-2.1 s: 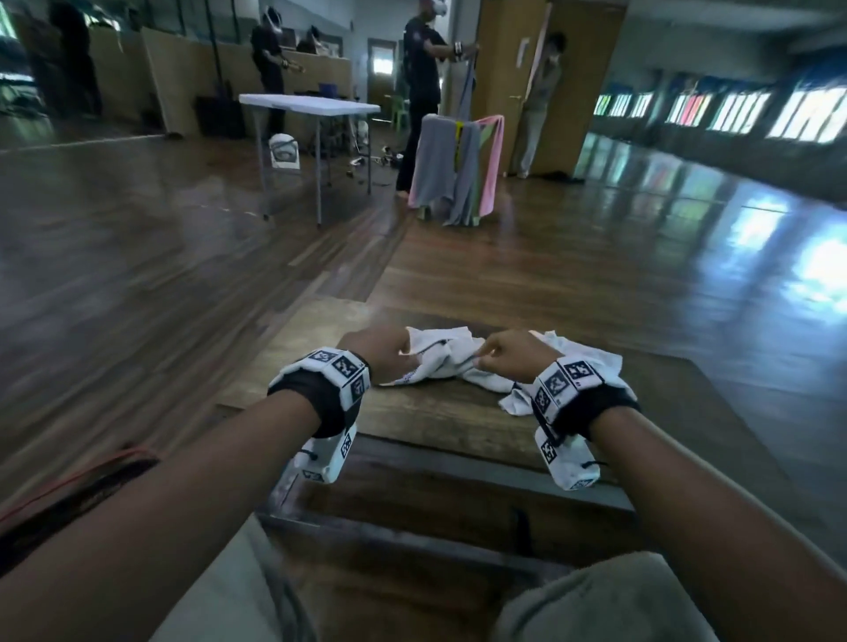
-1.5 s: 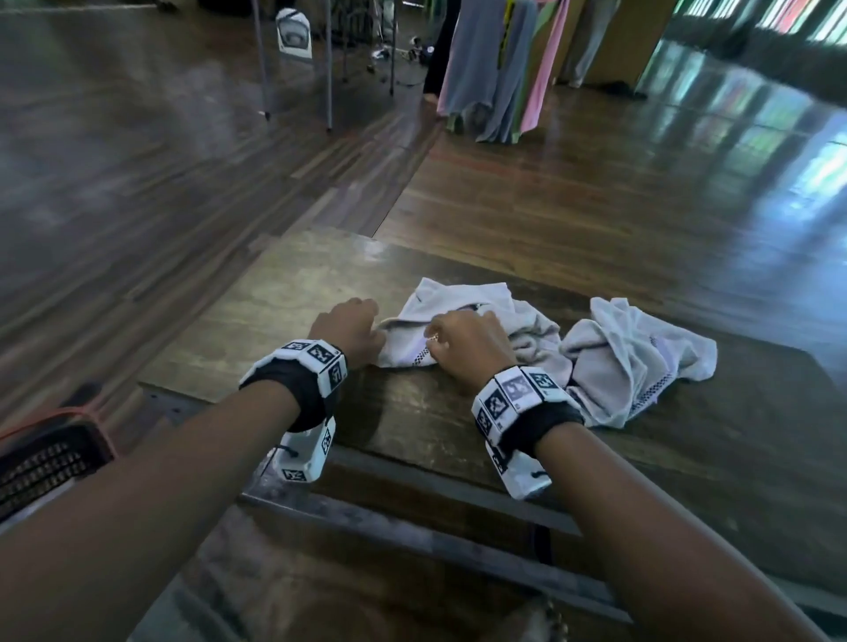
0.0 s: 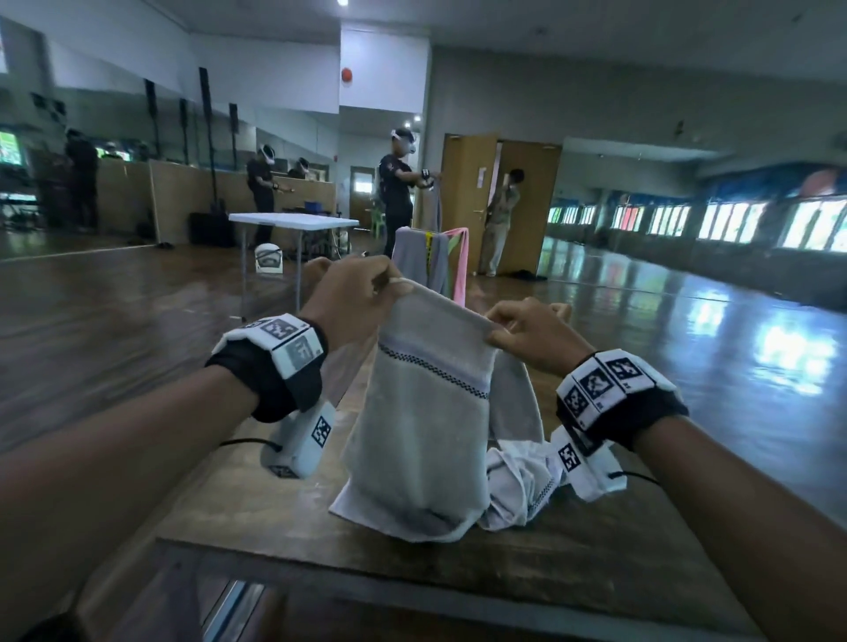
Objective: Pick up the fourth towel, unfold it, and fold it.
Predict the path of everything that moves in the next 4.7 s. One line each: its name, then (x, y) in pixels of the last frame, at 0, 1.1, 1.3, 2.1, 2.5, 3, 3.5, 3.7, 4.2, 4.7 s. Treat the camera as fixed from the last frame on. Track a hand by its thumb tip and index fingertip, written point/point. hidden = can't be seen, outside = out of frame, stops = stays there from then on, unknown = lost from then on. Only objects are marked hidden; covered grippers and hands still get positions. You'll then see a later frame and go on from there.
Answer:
white towel with checkered stripe: (426, 417) (446, 362) (448, 320) (444, 268) (449, 306) (434, 443) (422, 552) stops
left hand: (407, 283)/(397, 295) (299, 120)/(288, 131) (296, 33)/(287, 44) (322, 29)/(321, 40) (331, 150)/(326, 154) (332, 315)/(325, 321) (324, 510)/(313, 518) (328, 494)/(318, 504) (343, 482)/(343, 484) (342, 486)/(341, 486)
right hand: (483, 329)/(479, 329) (636, 170)/(639, 166) (673, 79)/(665, 74) (611, 80)/(620, 81) (604, 177)/(604, 175) (562, 341)/(565, 339) (521, 524)/(521, 522) (506, 500)/(507, 501) (484, 474)/(478, 481) (481, 482)/(478, 489)

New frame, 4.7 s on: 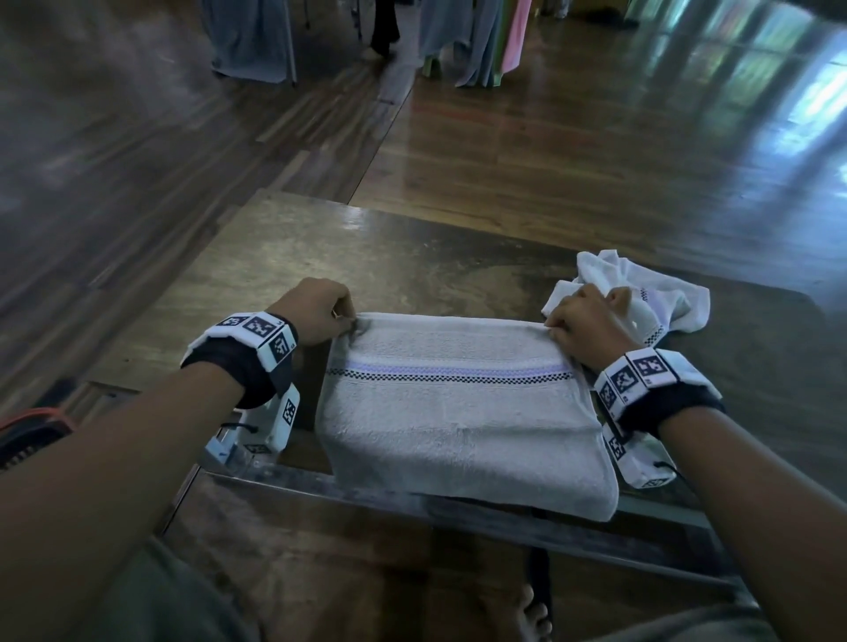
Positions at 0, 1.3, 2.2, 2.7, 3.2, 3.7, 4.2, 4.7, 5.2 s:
white towel with checkered stripe: (463, 410) (456, 400) (429, 396) (434, 422) (481, 421) (495, 204) (445, 436) (439, 389) (438, 387)
left hand: (350, 319)/(348, 319) (341, 297)/(340, 293) (294, 261)/(277, 261) (245, 241)/(226, 237) (234, 198)/(246, 195) (222, 61)/(234, 54) (296, 428)/(292, 425) (311, 337)/(313, 332) (325, 334)/(322, 328)
right hand: (551, 325)/(543, 332) (553, 309)/(541, 293) (590, 313)/(583, 306) (692, 346)/(697, 346) (815, 291)/(764, 273) (820, 177)/(800, 160) (614, 457)/(602, 447) (557, 335)/(549, 334) (547, 332)/(533, 339)

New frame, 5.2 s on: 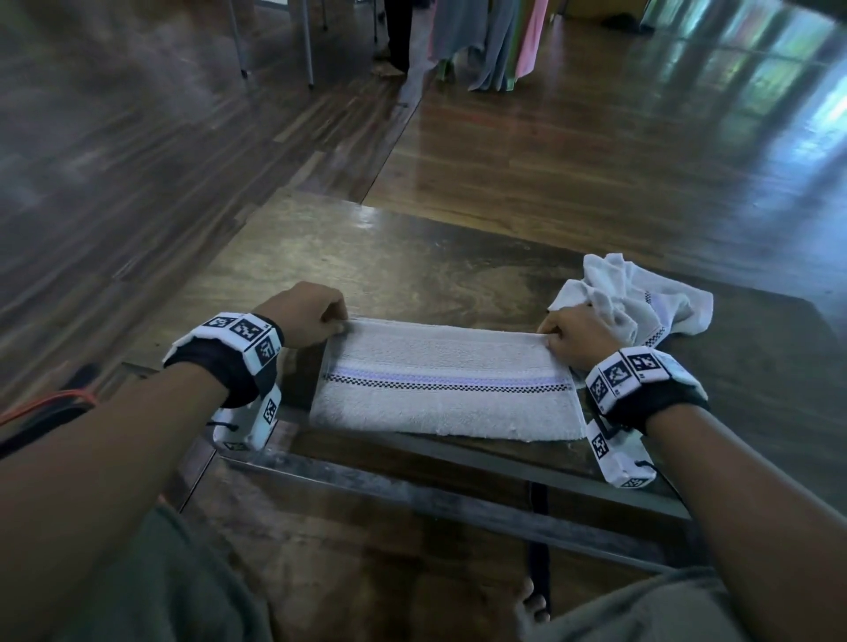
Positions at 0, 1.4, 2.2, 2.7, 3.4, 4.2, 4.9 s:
white towel with checkered stripe: (447, 380) (436, 340) (433, 341) (437, 341) (384, 340) (354, 324) (436, 337)
left hand: (342, 326)/(339, 321) (321, 361)/(326, 360) (355, 371)/(352, 364) (389, 368)/(393, 368) (320, 354)/(302, 356) (281, 321)/(269, 319) (419, 358)/(422, 337)
right hand: (553, 330)/(540, 337) (555, 393)/(542, 387) (504, 388)/(501, 379) (494, 384)/(489, 385) (402, 300)/(400, 301) (335, 252)/(333, 250) (456, 263)/(453, 271)

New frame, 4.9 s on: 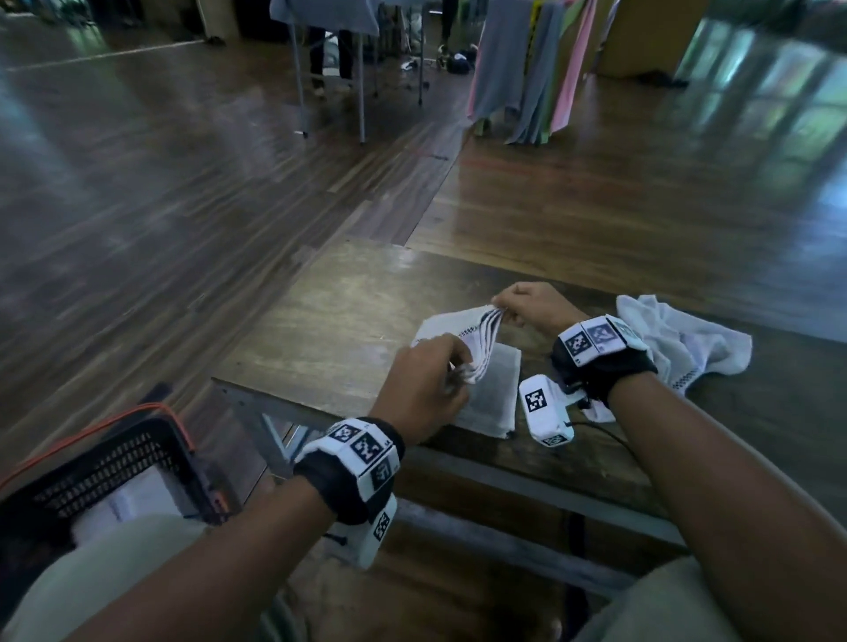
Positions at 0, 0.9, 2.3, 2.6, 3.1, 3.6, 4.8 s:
white towel with checkered stripe: (476, 364) (486, 375) (504, 431) stops
left hand: (462, 381)/(465, 362) (486, 374)/(487, 369) (465, 374)/(463, 375) (467, 367)/(465, 367) (473, 360)/(476, 356) (500, 407)/(492, 369) (464, 407)/(448, 421)
right hand: (495, 300)/(492, 306) (533, 334)/(527, 341) (544, 381)/(543, 384) (551, 375)/(547, 378) (549, 386)/(540, 384) (524, 412)/(534, 378) (551, 421)/(575, 435)

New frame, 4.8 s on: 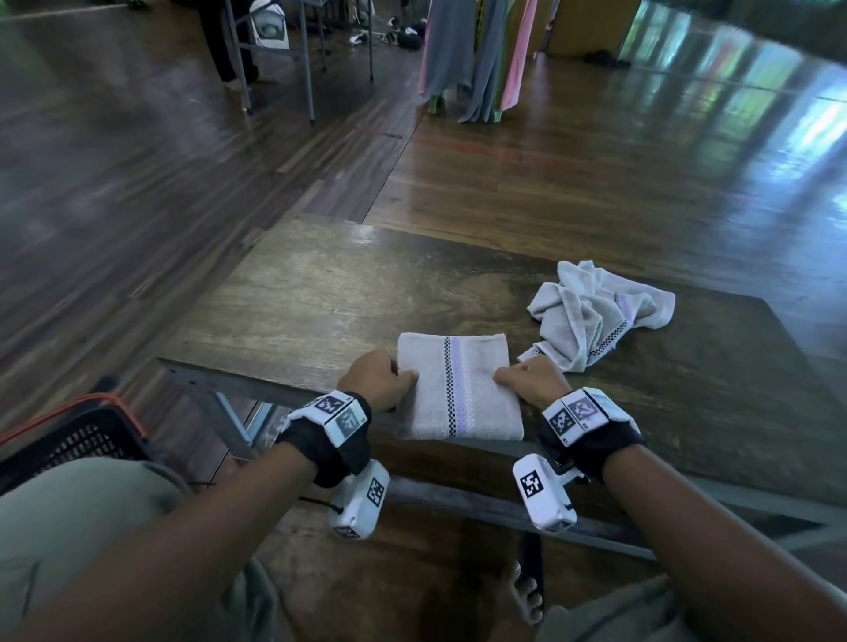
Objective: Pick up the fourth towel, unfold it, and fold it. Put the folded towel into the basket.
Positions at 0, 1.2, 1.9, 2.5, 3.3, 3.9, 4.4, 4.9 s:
white towel with checkered stripe: (457, 385) (495, 223) (175, 293) outside (56, 522) (65, 511) (66, 513) (80, 518)
left hand: (416, 370)/(402, 385) (425, 156)/(421, 158) outside/(2, 227) outside outside/(14, 539) (10, 538)/(0, 537) (19, 534)/outside (52, 524)/(19, 518)
right hand: (497, 377)/(517, 386) (582, 198)/(581, 215) (288, 227)/(286, 232) outside (89, 483)/(94, 485) (91, 475)/(93, 477) (78, 479)/(80, 454) (87, 502)/(86, 471)

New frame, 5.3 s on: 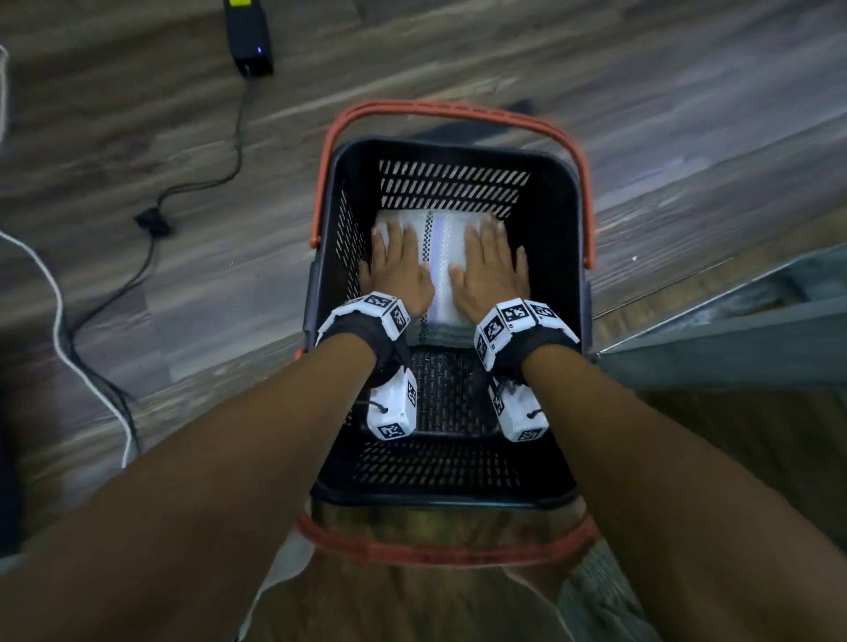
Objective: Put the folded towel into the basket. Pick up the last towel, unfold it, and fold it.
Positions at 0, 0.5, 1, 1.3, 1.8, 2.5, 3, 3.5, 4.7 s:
white towel with checkered stripe: (441, 267) (453, 279) (453, 279) hidden hidden hidden hidden hidden hidden
left hand: (422, 263)/(405, 223) (531, 189)/(460, 243) unknown
right hand: (456, 265)/(473, 225) (700, 271)/(707, 263) unknown

